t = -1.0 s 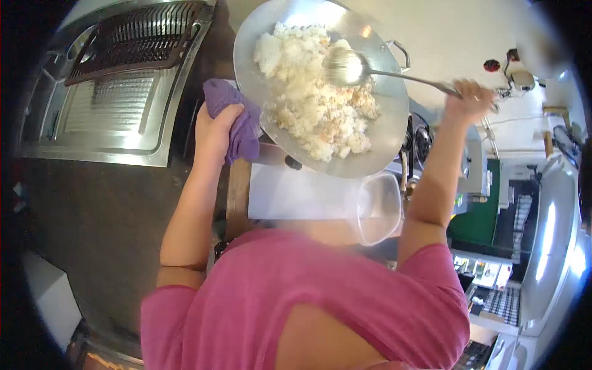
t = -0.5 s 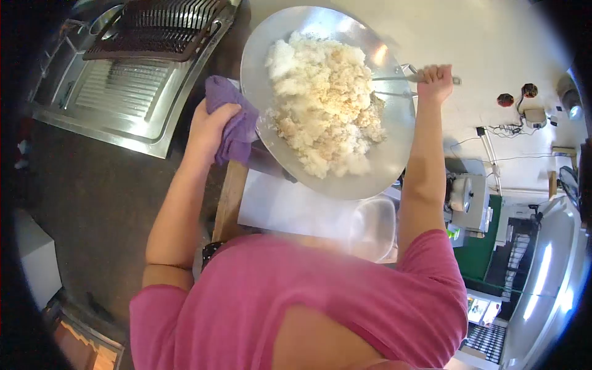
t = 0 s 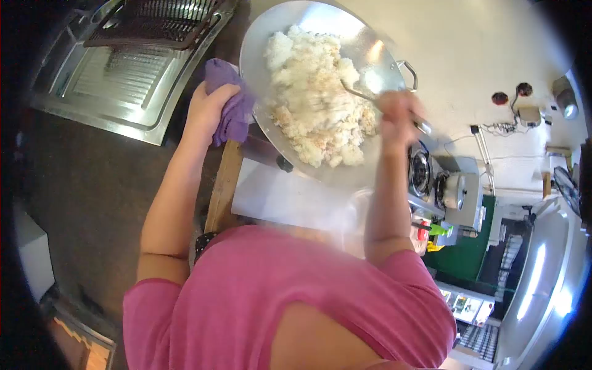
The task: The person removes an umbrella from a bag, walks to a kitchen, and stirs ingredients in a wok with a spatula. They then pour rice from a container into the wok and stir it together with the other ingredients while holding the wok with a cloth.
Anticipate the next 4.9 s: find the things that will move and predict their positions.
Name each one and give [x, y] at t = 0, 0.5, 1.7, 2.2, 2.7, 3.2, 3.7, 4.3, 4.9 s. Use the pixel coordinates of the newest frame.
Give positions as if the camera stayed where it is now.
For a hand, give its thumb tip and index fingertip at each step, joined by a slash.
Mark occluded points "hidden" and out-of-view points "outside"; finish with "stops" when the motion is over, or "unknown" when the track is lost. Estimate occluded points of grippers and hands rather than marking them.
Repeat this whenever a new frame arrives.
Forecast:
long metal spatula: [368, 98] [363, 122] [400, 127] [357, 126] [328, 158] [369, 169] [302, 145] [399, 85] [388, 43]
purple cloth: [230, 100] [229, 101] [231, 104] [230, 106] [231, 104] [231, 103] [233, 102] [227, 85] [227, 69]
left hand: [236, 84]/[236, 83] [231, 85]/[231, 83] [235, 87]/[235, 85] [235, 85]/[235, 85] [236, 84]/[235, 85] [235, 87]/[226, 86] [234, 84]/[230, 82] [227, 65]/[226, 61] [230, 53]/[230, 51]
right hand: [396, 93]/[394, 107] [402, 145]/[402, 153] [452, 127]/[445, 125] [373, 132]/[374, 140] [332, 193]/[345, 196] [386, 219]/[388, 218] [279, 198]/[288, 186] [485, 90]/[470, 98] [425, 26]/[423, 33]

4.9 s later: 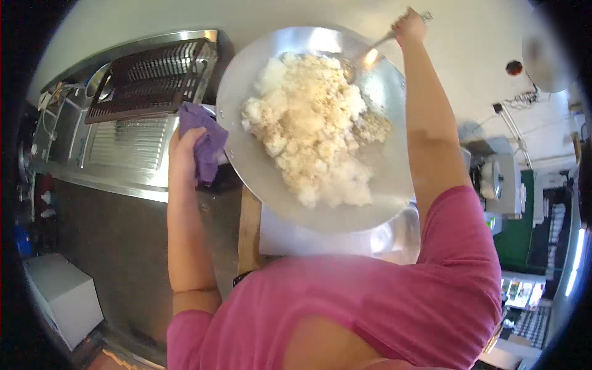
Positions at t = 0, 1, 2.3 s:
long metal spatula: [377, 44] [382, 163] [366, 89]
left hand: [200, 124]/[203, 118] [200, 127]/[199, 122] [201, 135]/[181, 122]
right hand: [409, 11]/[410, 21] [428, 170]/[418, 172] [425, 74]/[424, 94]

